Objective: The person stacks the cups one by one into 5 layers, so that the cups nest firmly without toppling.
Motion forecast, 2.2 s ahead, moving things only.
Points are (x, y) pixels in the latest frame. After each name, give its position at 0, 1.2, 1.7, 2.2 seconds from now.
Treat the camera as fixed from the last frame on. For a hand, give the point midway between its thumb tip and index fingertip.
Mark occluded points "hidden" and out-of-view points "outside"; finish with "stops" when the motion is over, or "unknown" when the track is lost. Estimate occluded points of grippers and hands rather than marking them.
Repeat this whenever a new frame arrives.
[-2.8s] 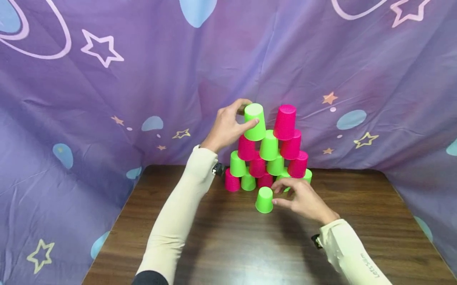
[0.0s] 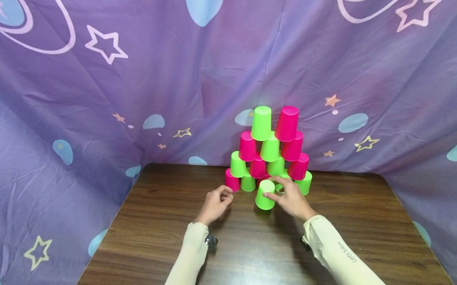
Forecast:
green plastic cup: (266, 195) (283, 150) (283, 114) (282, 96)
left hand: (239, 193) (241, 207) stops
right hand: (271, 185) (287, 141) (288, 105) (287, 86)

